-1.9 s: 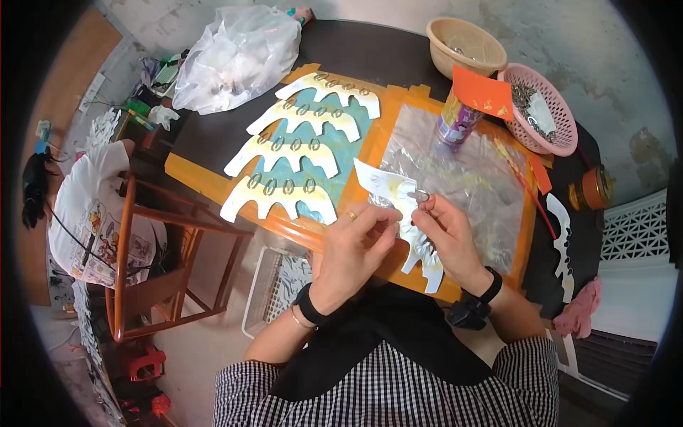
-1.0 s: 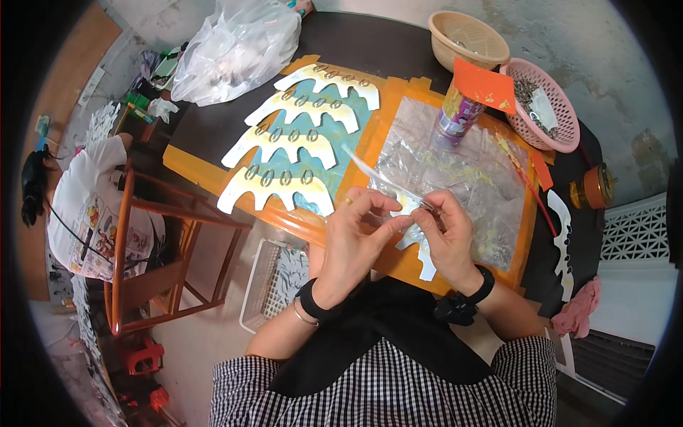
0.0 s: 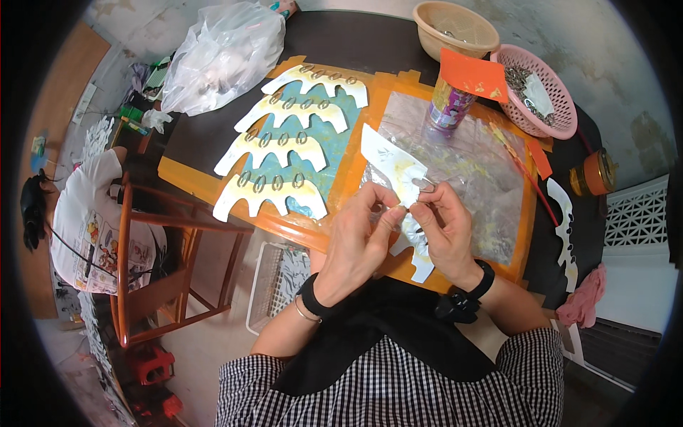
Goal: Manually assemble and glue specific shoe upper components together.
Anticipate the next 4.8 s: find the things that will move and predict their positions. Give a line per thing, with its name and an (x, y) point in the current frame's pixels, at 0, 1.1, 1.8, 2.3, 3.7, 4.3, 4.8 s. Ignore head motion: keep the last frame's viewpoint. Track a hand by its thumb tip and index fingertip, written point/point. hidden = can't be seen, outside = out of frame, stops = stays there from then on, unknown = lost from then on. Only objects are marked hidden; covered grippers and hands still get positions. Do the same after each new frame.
white scalloped shoe upper piece with metal rings: (410, 217) (412, 222) (407, 228) (404, 227) (401, 224) (405, 231) (398, 228)
left hand: (399, 213)/(389, 213) (402, 221)/(390, 203) (403, 220)/(403, 221) (396, 215)/(397, 221) (411, 224)/(409, 210) (419, 234)/(415, 220) (401, 230)/(403, 211)
right hand: (412, 207)/(419, 205) (415, 216)/(420, 210) (414, 221)/(417, 218) (415, 215)/(406, 202) (410, 213)/(407, 222) (416, 202)/(408, 208) (405, 216)/(404, 219)

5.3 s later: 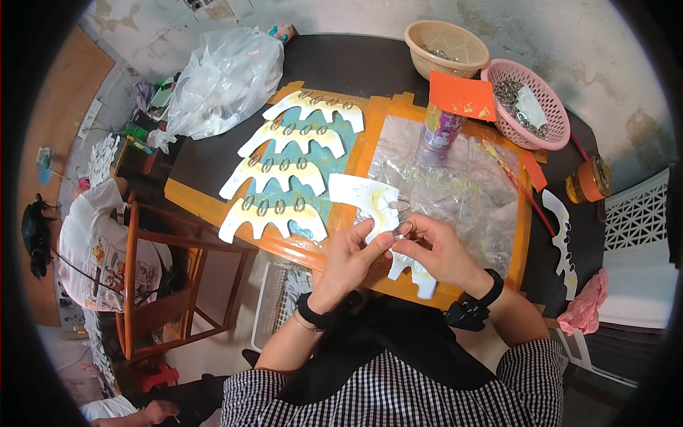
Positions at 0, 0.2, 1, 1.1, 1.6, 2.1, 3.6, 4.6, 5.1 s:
white scalloped shoe upper piece with metal rings: (388, 237) (389, 239) (378, 249) (373, 254) (397, 257) (398, 258) (384, 243) (406, 254) (406, 257)
left hand: (390, 236)/(395, 232) (385, 235)/(391, 232) (363, 213)/(376, 219) (357, 210)/(370, 215) (387, 226)/(406, 236) (414, 254)/(411, 250) (365, 224)/(370, 207) (392, 284)/(399, 263) (395, 285)/(402, 263)
right hand: (395, 241)/(397, 240) (393, 249)/(398, 242) (388, 268)/(393, 255) (392, 264)/(396, 247) (407, 226)/(409, 236) (405, 223)/(409, 233) (395, 246)/(399, 242) (423, 249)/(421, 236) (416, 253)/(419, 250)

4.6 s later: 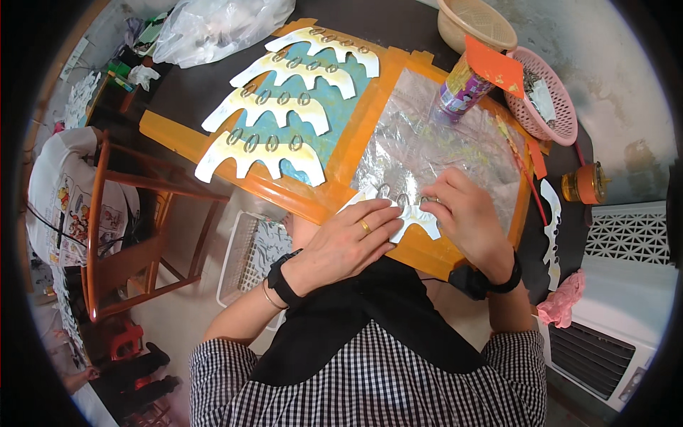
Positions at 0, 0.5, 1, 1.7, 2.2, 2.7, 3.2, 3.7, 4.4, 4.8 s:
left hand: (387, 246)/(400, 223) (390, 247)/(402, 224) (387, 247)/(402, 226) (396, 258)/(402, 225) (391, 261)/(399, 228) (385, 265)/(387, 230) (388, 260)/(388, 223) (386, 268)/(386, 223) (397, 262)/(393, 220) (392, 231)/(392, 217)
right hand: (425, 212)/(426, 198) (417, 215)/(421, 213) (419, 214)/(427, 213) (418, 213)/(425, 207) (422, 226)/(419, 207) (417, 246)/(414, 225) (416, 245)/(411, 227) (417, 245)/(412, 222) (420, 244)/(415, 222) (447, 211)/(454, 189)

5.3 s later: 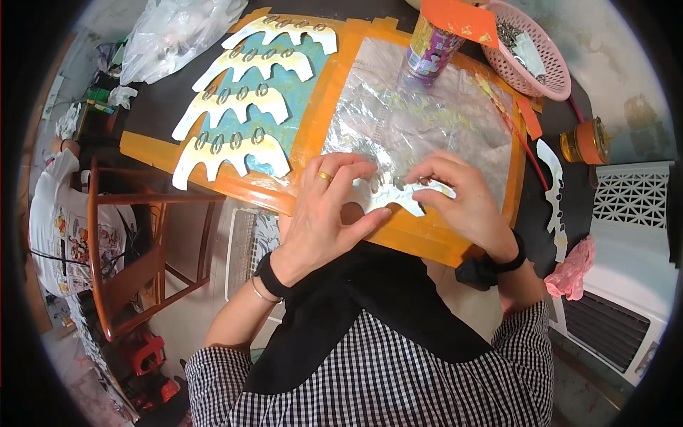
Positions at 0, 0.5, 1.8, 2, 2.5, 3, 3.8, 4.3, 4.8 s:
white scalloped shoe upper piece with metal rings: (393, 196) (396, 197) (379, 178) (387, 184) (383, 190) (387, 186) (387, 185) (382, 207) (370, 203)
left hand: (377, 208)/(370, 177) (400, 210)/(389, 201) (377, 171)/(374, 168) (366, 179)/(374, 159) (372, 182)/(379, 191) (351, 141)/(371, 166) (378, 192)/(373, 188) (373, 203)/(370, 197) (360, 199)/(361, 196)
right hand: (418, 196)/(413, 174) (409, 198)/(402, 160) (381, 197)/(381, 186) (387, 184)/(376, 180) (381, 200)/(379, 199) (384, 205)/(376, 196) (404, 164)/(394, 150) (395, 187)/(381, 158) (459, 131)/(450, 110)

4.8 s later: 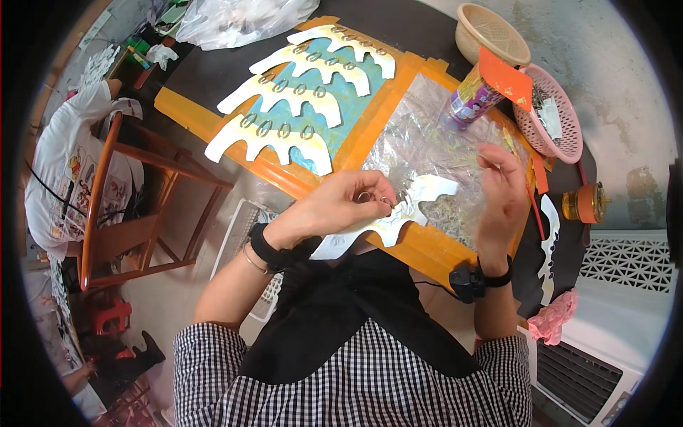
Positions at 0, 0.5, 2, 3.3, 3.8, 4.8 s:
white scalloped shoe upper piece with metal rings: (397, 217) (381, 230) (392, 221) (357, 218) (367, 214) (357, 203)
left hand: (390, 211)/(391, 209) (388, 214)/(393, 194) (385, 219)/(400, 192) (360, 235)/(375, 201) (360, 220)/(373, 178) (373, 221)/(369, 162)
right hand: (485, 171)/(481, 153) (402, 222)/(406, 206) (412, 221)/(411, 212) (390, 231)/(395, 231) (394, 219)/(388, 211) (375, 205)/(376, 203)

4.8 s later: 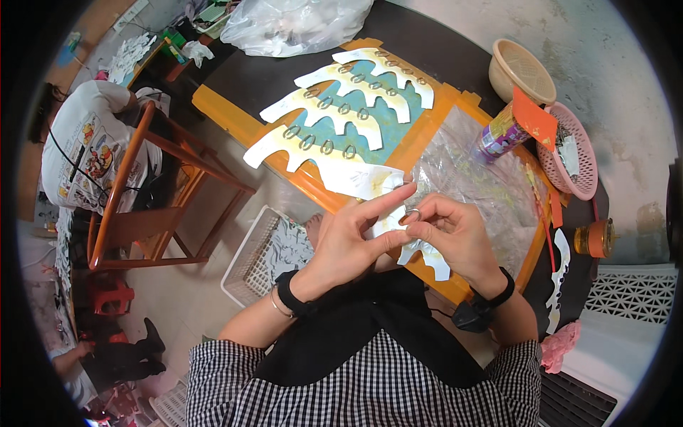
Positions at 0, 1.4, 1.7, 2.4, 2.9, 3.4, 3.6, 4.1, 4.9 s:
white scalloped shoe upper piece with metal rings: (392, 224) (392, 225) (390, 224) (395, 231) (389, 215) (380, 212) (396, 212) (397, 222) (364, 225)
left hand: (404, 242)/(406, 187) (390, 199)/(404, 194) (389, 194)/(399, 189) (394, 197)/(404, 191) (372, 205)/(369, 186) (378, 228)/(354, 230) (395, 221)/(377, 221) (398, 214)/(390, 212) (371, 198)/(384, 202)
right hand: (408, 228)/(409, 226) (415, 218)/(415, 218) (416, 211)/(412, 211) (411, 240)/(416, 237) (431, 212)/(418, 202) (393, 196)/(395, 202) (412, 200)/(411, 201) (403, 197)/(394, 201) (385, 192)/(384, 207)

